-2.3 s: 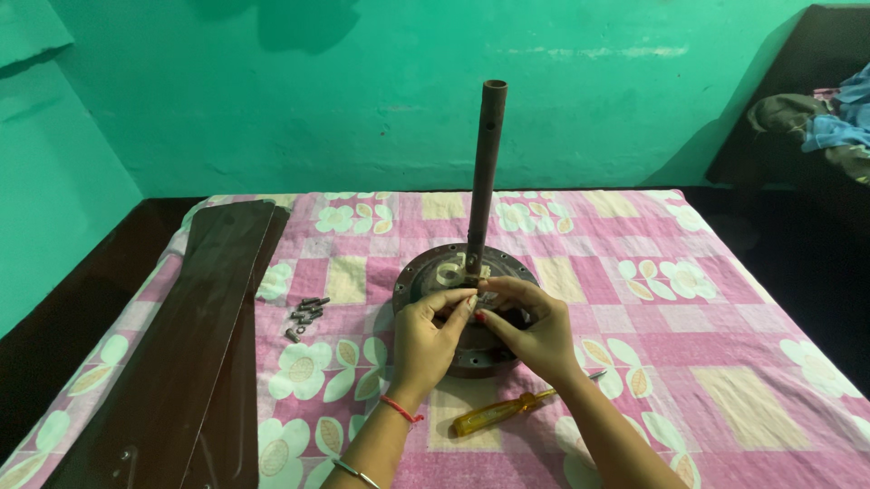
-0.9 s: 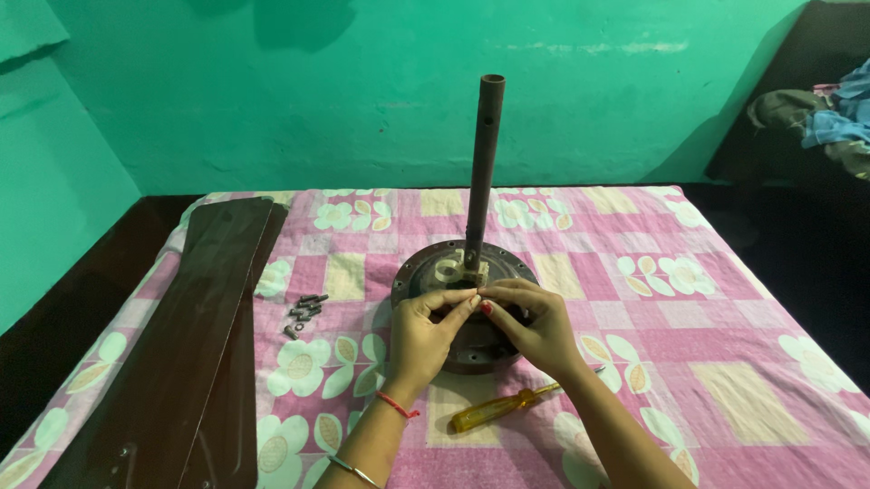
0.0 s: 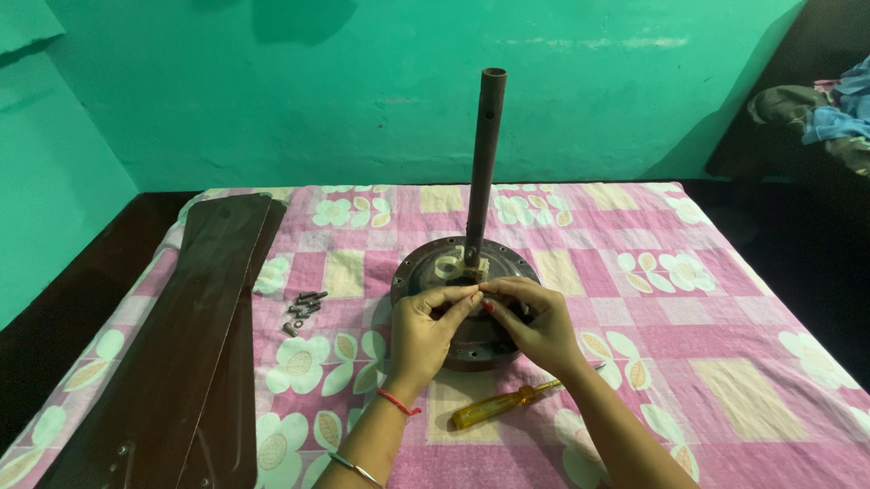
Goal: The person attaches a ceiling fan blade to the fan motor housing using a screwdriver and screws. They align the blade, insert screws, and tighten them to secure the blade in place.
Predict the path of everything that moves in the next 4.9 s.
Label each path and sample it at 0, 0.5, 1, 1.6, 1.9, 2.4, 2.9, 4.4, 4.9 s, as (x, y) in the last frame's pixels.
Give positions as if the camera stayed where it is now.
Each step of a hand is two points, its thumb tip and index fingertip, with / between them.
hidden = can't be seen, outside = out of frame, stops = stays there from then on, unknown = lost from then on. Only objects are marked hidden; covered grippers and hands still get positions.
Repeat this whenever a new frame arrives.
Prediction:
small metal washer: hidden hidden hidden hidden hidden hidden hidden (476, 288) (448, 279)
left hand: (477, 297)/(479, 286) (476, 297)/(479, 285) (474, 296)/(477, 285) (474, 295)/(476, 282) (474, 295)/(477, 282) (475, 295)/(478, 281) (473, 294)/(474, 282) (472, 293)/(473, 282) (448, 281)/(449, 272)

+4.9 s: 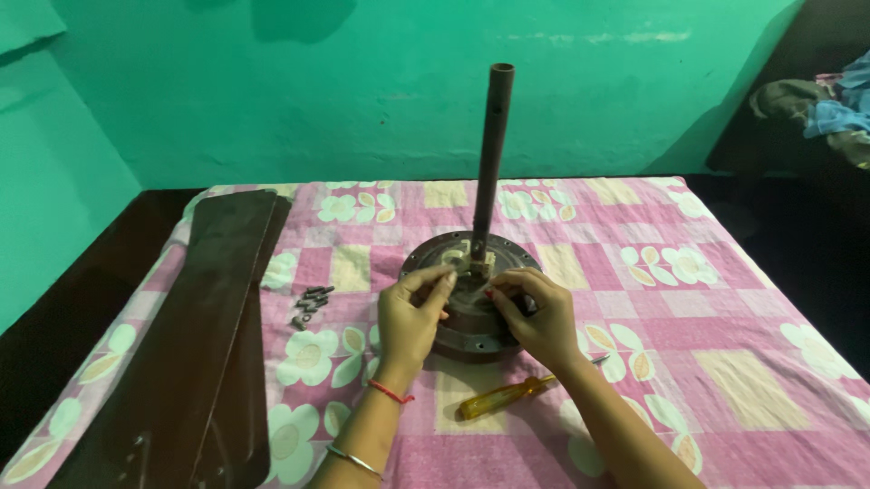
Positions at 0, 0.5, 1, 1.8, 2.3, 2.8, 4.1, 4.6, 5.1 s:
yellow-handled screwdriver: (533, 386) (533, 386) (533, 386) (533, 386) (533, 386) (533, 386) (570, 332) (561, 270) (556, 273)
small metal screw: (489, 287) (380, 310) (299, 322) (289, 346) stops
small metal washer: (453, 273) (300, 286) (292, 330) (280, 306) hidden hidden hidden hidden hidden
left hand: (452, 275)/(453, 266) (302, 287)/(301, 281) (291, 338)/(293, 327) (284, 302)/(283, 298) (408, 281)/(406, 274) (433, 300)/(423, 271) (528, 346)/(444, 281) (513, 361)/(451, 267) (519, 316)/(448, 249)
right hand: (494, 295)/(496, 281) (388, 315)/(382, 304) (302, 319)/(304, 316) (323, 332)/(314, 319) (541, 284)/(541, 264) (540, 306)/(547, 328) (560, 323)/(582, 298) (556, 289)/(566, 261) (554, 300)/(561, 277)

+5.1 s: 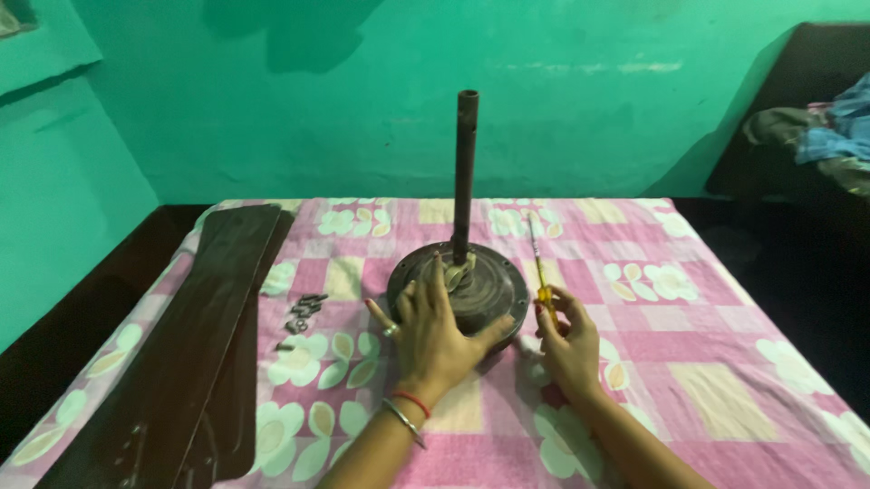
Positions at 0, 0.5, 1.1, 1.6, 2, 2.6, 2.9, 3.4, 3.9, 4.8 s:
yellow-handled screwdriver: (542, 285) (526, 324) (523, 333) (524, 333) (531, 330) stops
left hand: (504, 324)/(436, 258) (465, 275)/(465, 257) (464, 273)/(467, 258) (463, 273)/(468, 258) (463, 272)/(464, 258) (463, 277)/(464, 255) (466, 276)/(462, 254) stops
right hand: (540, 311)/(548, 289) (543, 348)/(541, 326) (542, 355)/(534, 343) (543, 354)/(535, 339) (559, 355)/(538, 338) (547, 363)/(544, 328) (558, 345)/(543, 349) (550, 358)/(552, 336) (556, 354)/(546, 341) (559, 352)/(548, 334)

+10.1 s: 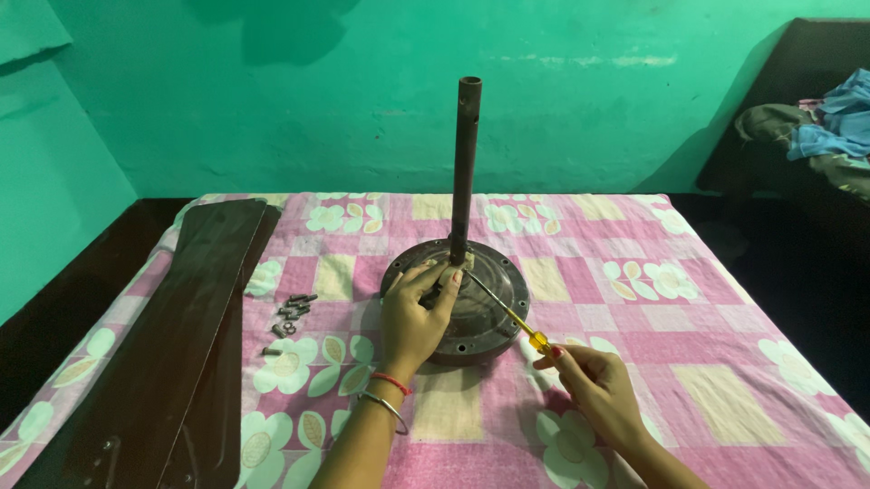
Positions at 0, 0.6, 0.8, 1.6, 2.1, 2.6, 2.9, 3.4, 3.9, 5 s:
right hand: (557, 354)/(545, 358) (560, 354)/(548, 352) (553, 359)/(555, 338) (561, 349)/(550, 345) (549, 358)/(556, 336) (551, 362)/(556, 345) (555, 351)/(546, 352) (555, 349)/(544, 354) (554, 355)/(550, 340) (553, 355)/(551, 342)

